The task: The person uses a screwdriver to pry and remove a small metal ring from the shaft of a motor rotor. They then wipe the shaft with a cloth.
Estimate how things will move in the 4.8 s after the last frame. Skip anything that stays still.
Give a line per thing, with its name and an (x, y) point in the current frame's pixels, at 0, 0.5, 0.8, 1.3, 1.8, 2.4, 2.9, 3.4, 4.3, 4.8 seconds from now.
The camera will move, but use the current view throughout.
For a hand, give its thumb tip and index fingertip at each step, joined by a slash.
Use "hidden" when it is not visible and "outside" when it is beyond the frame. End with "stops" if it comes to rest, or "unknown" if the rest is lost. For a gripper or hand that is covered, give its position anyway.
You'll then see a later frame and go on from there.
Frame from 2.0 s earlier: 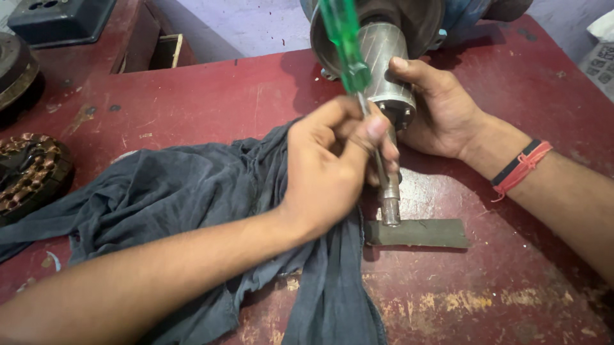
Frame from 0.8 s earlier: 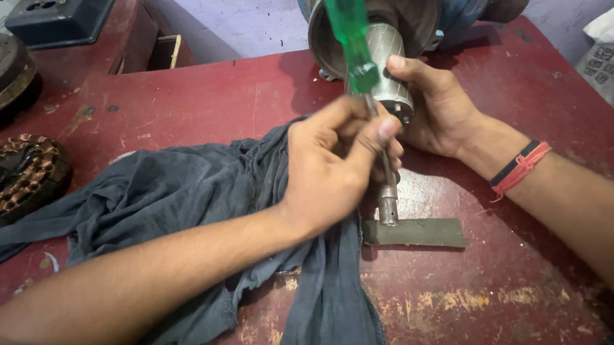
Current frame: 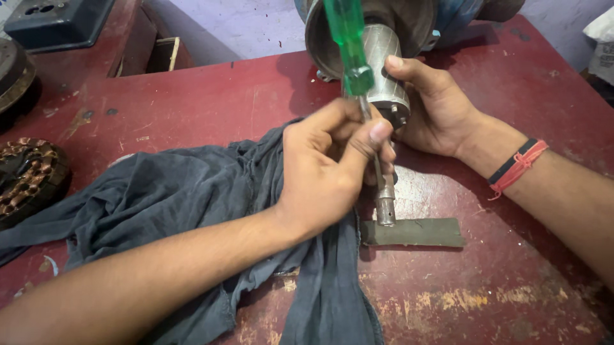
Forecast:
green-handled screwdriver: (359, 82) (363, 89) (360, 84) (358, 84) (349, 75) (344, 74) (369, 91) (356, 77) (357, 78) (369, 91)

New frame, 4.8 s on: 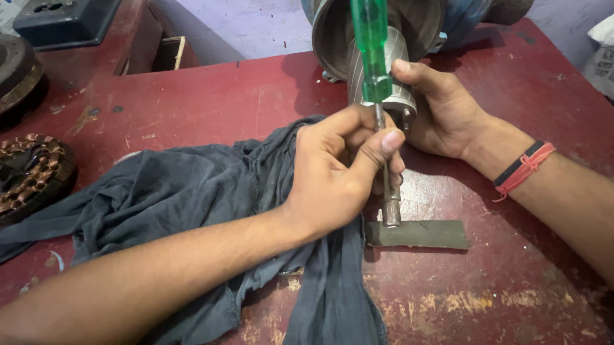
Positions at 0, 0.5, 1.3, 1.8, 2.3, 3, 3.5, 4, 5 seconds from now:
green-handled screwdriver: (377, 91) (358, 76) (363, 79) (355, 72) (379, 90) (361, 76) (377, 90) (365, 80) (381, 92)
left hand: (395, 129)/(396, 136) (379, 116)/(386, 121) (383, 126)/(388, 131) (384, 112)/(390, 116) (396, 128)/(399, 131) (390, 117)/(396, 124) (395, 127)/(397, 129) (389, 124)/(393, 127) (402, 128)/(399, 136)
right hand: (401, 62)/(368, 91) (405, 66)/(372, 102) (405, 65)/(374, 97) (405, 61)/(370, 85) (407, 57)/(371, 94) (407, 62)/(373, 83) (407, 62)/(374, 86) (406, 60)/(371, 86) (417, 57)/(413, 80)

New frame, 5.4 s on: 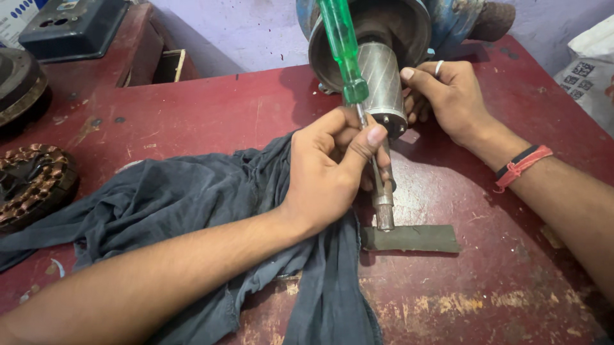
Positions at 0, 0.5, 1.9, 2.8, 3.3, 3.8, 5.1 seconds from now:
green-handled screwdriver: (356, 92) (366, 102) (366, 98) (364, 96) (358, 92) (358, 89) (368, 99)
right hand: (408, 71)/(405, 94) (407, 72)/(404, 89) (395, 78)/(404, 98) (527, 27)/(569, 20) (532, 38)/(546, 54) (419, 57)/(409, 92) (395, 81)/(379, 120)

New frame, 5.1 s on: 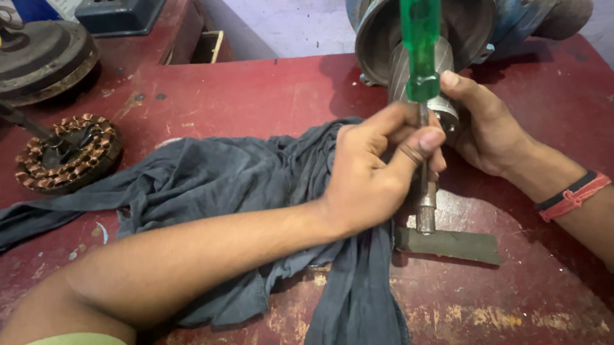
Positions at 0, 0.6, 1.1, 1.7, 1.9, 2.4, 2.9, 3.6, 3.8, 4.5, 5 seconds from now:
green-handled screwdriver: (423, 89) (427, 89) (410, 74) (408, 75) (408, 76) (430, 91) (420, 86) (419, 85) (421, 87) (430, 92) (407, 78)
left hand: (436, 123)/(436, 131) (440, 128)/(440, 131) (433, 122)/(432, 131) (428, 122)/(428, 128) (430, 122)/(431, 126) (441, 130)/(445, 130) (435, 125)/(434, 131) (441, 128)/(438, 135) (436, 126)/(437, 128) (448, 133)/(449, 137) (434, 115)/(435, 116)
right hand: (450, 73)/(425, 114) (450, 74)/(424, 114) (454, 76)/(427, 100) (451, 73)/(419, 111) (452, 73)/(418, 108) (449, 70)/(424, 113) (450, 74)/(420, 111) (449, 73)/(420, 105) (450, 72)/(423, 115) (453, 74)/(420, 114) (459, 70)/(426, 96)

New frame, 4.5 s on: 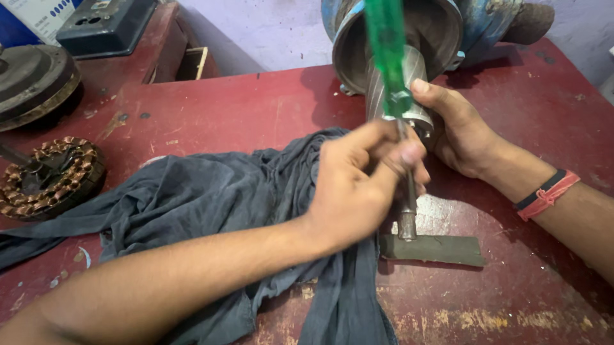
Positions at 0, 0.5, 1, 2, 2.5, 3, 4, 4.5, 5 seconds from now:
green-handled screwdriver: (398, 104) (374, 92) (408, 130) (511, 109) (511, 103) (513, 113) (518, 110) (517, 120) (518, 108)
left hand: (417, 142)/(420, 146) (401, 127)/(405, 127) (438, 158)/(428, 154) (403, 100)/(419, 121) (397, 94)/(416, 113) (391, 97)/(413, 112) (397, 98)/(413, 121) (392, 100)/(414, 114) (400, 100)/(417, 125)
right hand: (422, 84)/(396, 123) (428, 80)/(400, 106) (428, 179)/(433, 153) (450, 168)/(441, 170) (445, 170)/(437, 168) (443, 174)/(437, 173) (442, 175)/(437, 173) (441, 176)/(437, 173) (446, 174)/(441, 173)

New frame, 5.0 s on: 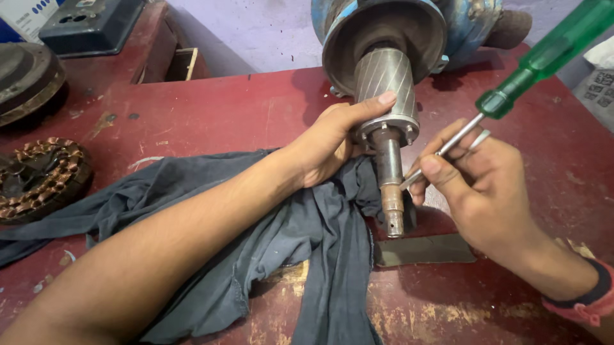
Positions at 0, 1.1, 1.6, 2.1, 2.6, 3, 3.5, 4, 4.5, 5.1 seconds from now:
green-handled screwdriver: (495, 103) (507, 105) (507, 120) (504, 109) (501, 103) (504, 114) (507, 110) (510, 129) (546, 218) (521, 235)
left hand: (387, 96)/(403, 121) (381, 90)/(402, 111) (376, 92)/(399, 108) (380, 92)/(400, 109) (383, 92)/(401, 114) (383, 90)/(403, 107) (379, 93)/(400, 111) (380, 91)/(400, 106) (387, 99)/(405, 117) (401, 101)/(398, 109)
right hand: (430, 166)/(426, 166) (431, 166)/(429, 163) (426, 170)/(426, 166) (428, 169)/(427, 166) (428, 167)/(429, 162) (428, 172)/(430, 166) (428, 168)/(431, 160) (426, 174)/(427, 168) (429, 196)/(439, 194) (419, 203)/(429, 201)

